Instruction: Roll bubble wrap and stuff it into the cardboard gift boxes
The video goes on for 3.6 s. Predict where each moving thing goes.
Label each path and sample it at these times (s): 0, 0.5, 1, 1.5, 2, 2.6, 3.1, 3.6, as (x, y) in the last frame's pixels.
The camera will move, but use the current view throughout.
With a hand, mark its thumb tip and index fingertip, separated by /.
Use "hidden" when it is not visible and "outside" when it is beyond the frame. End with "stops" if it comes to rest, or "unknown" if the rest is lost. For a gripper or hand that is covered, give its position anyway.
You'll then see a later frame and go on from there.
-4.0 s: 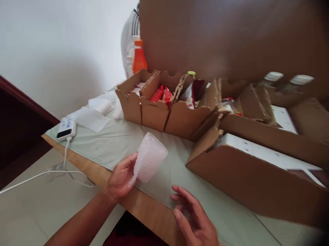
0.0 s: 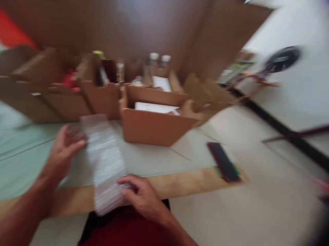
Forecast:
bubble wrap strip: (105, 164) (100, 165) (97, 156) (93, 157) (93, 160) (95, 160) (98, 166) (98, 167)
left hand: (148, 161)/(150, 149) (91, 213)/(104, 184) (90, 182)/(90, 167) (83, 181)/(76, 163) (85, 186)/(90, 177) (86, 179)/(87, 168) (88, 182)/(90, 168) (92, 175)/(90, 165)
right hand: (120, 194)/(113, 186) (117, 187)/(114, 183) (130, 174)/(128, 160) (118, 179)/(109, 169) (114, 173)/(107, 168) (113, 174)/(105, 167) (112, 175)/(106, 169) (107, 174)/(104, 165)

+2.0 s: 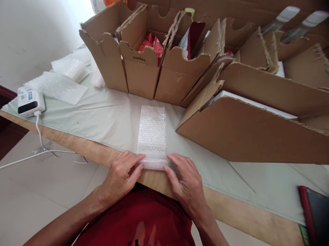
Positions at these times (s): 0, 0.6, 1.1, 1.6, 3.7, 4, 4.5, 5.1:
bubble wrap strip: (153, 142) (154, 143) (155, 150) (155, 151) hidden (247, 86) (236, 94) (225, 102)
open cardboard box with white package: (254, 120) (254, 120) (254, 120) (254, 120) (288, 130) (278, 126) (273, 125) (257, 131)
left hand: (141, 162)/(147, 157) (142, 156)/(146, 147) (143, 160)/(148, 149) (147, 155)/(149, 145) (221, 116)/(236, 107) (218, 119)/(226, 114) (210, 124)/(226, 106) (220, 134)/(203, 103)
right hand: (170, 166)/(166, 158) (168, 166)/(164, 156) (167, 167)/(164, 158) (163, 163)/(161, 152) unknown

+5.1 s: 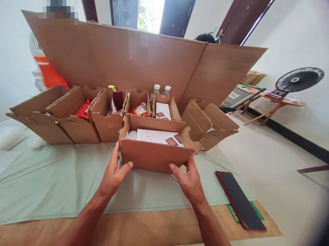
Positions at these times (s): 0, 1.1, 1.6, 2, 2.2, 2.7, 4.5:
bubble wrap strip: (132, 136) (156, 163) (179, 173) (191, 164) (193, 154) hidden hidden
open cardboard box with white package: (157, 147) (183, 163) (187, 158) (196, 150) (194, 143) (183, 120) (183, 120)
open cardboard box with white package: (165, 110) (165, 110) (165, 110) (165, 110) (165, 110) (165, 110) (188, 182)
left hand: (132, 158)/(123, 139) (159, 221)/(147, 177) outside/(184, 194) (203, 238)/(202, 189) (203, 213)/(202, 175) (192, 169)/(192, 153) (147, 181)/(144, 157)
right hand: (173, 161)/(180, 148) (207, 174)/(212, 158) unknown

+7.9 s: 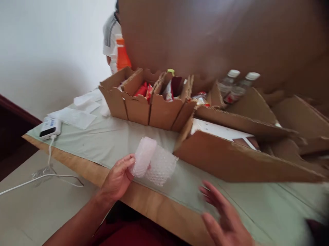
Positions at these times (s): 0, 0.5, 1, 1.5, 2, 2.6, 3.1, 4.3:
bubble wrap strip: (153, 161) (185, 175) (195, 199) (154, 184) (154, 184) (150, 159) (149, 156) (151, 160)
left hand: (137, 159)/(143, 158) (163, 181)/(165, 147) (139, 167)/(140, 170) (154, 133)/(163, 127) (118, 213)/(147, 194) (139, 173)/(141, 155) (139, 176)/(141, 158) (141, 173)/(147, 165)
right hand: (196, 208)/(200, 182) (198, 195)/(192, 187) (278, 234)/(281, 229) (168, 226)/(173, 206) (166, 228)/(159, 213) (171, 203)/(168, 189) (161, 187)/(151, 182) (163, 183)/(158, 175)

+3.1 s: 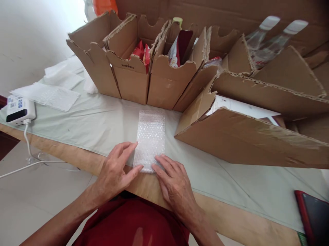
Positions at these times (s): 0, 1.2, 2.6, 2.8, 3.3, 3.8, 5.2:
bubble wrap strip: (151, 143) (154, 149) (155, 158) (160, 166) (172, 187) outside (310, 132)
left hand: (139, 162)/(140, 144) (141, 159)/(147, 151) (158, 169)/(160, 154) (158, 173)/(164, 159) (166, 186)/(171, 178) (169, 175)/(171, 170) (179, 147)/(175, 123)
right hand: (163, 172)/(152, 167) (166, 169)/(161, 161) (164, 170)/(159, 164) (171, 180)/(172, 163) (193, 195)/(188, 183) unknown

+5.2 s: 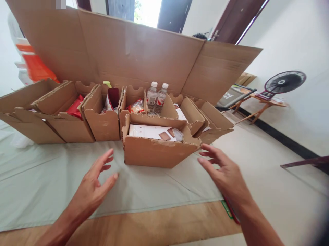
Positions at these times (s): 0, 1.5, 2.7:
bubble wrap strip: (178, 135) (196, 171) (189, 169)
open cardboard box with white package: (157, 143) (172, 169) (177, 152)
left hand: (115, 170)/(112, 151) (136, 163)/(135, 146) (147, 187)/(150, 155)

